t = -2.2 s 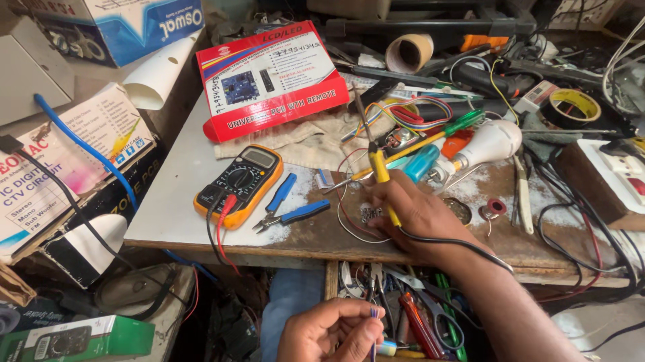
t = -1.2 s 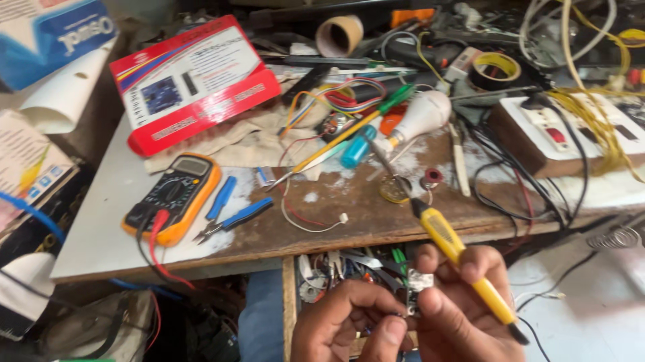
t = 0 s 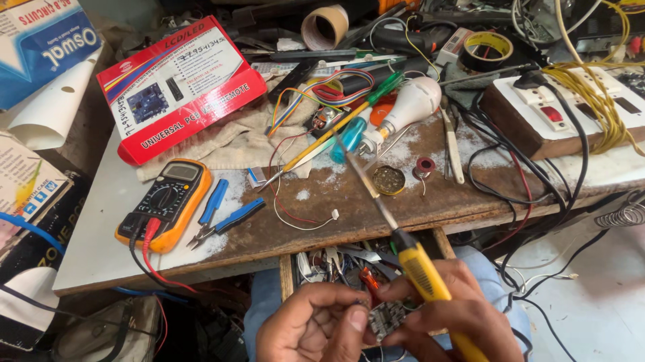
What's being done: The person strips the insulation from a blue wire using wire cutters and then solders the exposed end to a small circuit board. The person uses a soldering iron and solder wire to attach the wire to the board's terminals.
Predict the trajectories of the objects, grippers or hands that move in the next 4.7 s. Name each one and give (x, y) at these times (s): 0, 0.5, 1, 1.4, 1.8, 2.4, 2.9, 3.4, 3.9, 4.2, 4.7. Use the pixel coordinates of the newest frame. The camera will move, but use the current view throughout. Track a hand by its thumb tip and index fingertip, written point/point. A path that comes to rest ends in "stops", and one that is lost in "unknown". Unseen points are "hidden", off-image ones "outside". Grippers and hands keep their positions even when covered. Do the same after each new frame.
yellow soldering iron: (407, 246) (429, 234) (424, 237) (421, 241) (422, 242) (414, 242) (412, 184) (372, 168) (376, 159) (380, 154) (380, 155)
small circuit board: (387, 319) (415, 322) (407, 318) (398, 317) (395, 318) (394, 318) (388, 228) (357, 203) (356, 198) stops
blue wire with white connector: (360, 310) (397, 334) (388, 333) (380, 326) (379, 330) (378, 327) (318, 294) (325, 226) (329, 211) (331, 211) (321, 205)
left hand: (360, 306)/(358, 300) (393, 336)/(393, 327) (385, 328)/(383, 323) (380, 323)/(378, 317) (374, 325)/(377, 321) (373, 329)/(375, 319) (344, 283)/(337, 268) (339, 223)/(337, 211) (332, 211)/(338, 198) stops
right hand: (386, 334)/(424, 314) (425, 344)/(465, 307) (422, 339)/(455, 304) (402, 333)/(440, 305) (403, 326)/(442, 303) (403, 330)/(436, 304) (394, 241)/(406, 224) (369, 218)/(376, 199) (367, 203)/(375, 188) (366, 200)/(376, 180) (363, 198)/(377, 176)

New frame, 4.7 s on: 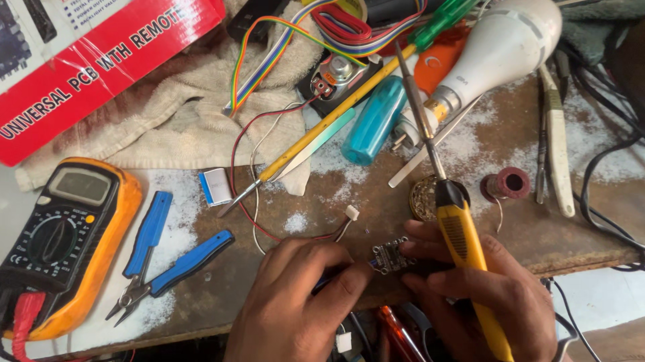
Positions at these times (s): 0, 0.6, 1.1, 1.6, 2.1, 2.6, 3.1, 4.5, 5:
yellow soldering iron: (451, 201) (449, 199) outside outside (635, 197) outside (580, 227) (562, 225) outside
blue wire with white connector: (328, 281) (333, 277) (339, 279) (353, 280) (352, 285) (353, 286) (350, 283) (347, 276) (349, 275)
left hand: (347, 300)/(363, 273) (362, 311)/(366, 267) (338, 311)/(366, 271) (360, 298)/(364, 275) (345, 302)/(365, 280) (345, 298)/(367, 279) (341, 300)/(362, 275) stops
right hand: (406, 278)/(446, 265) (412, 275)/(438, 260) outside outside outside outside (625, 239)/outside (604, 224)/outside outside

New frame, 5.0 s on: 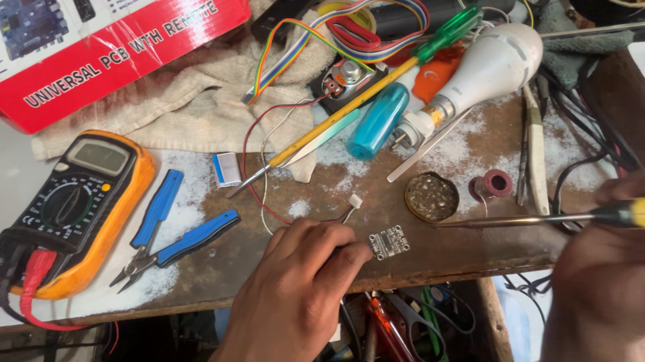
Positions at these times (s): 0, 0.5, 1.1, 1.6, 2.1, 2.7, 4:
yellow soldering iron: (620, 214) outside outside outside (595, 221) outside outside
blue wire with white connector: (348, 255) (354, 253) (352, 253) (349, 259) (350, 262) (347, 260) (357, 297)
left hand: (336, 278)/(357, 251) (346, 268)/(358, 248) (344, 271)/(359, 250) (342, 276)/(363, 254) (340, 277)/(363, 258) (351, 266)/(354, 250) (369, 306)/(371, 285)
right hand: (626, 212)/outside outside outside outside outside outside (511, 352)/(526, 325)

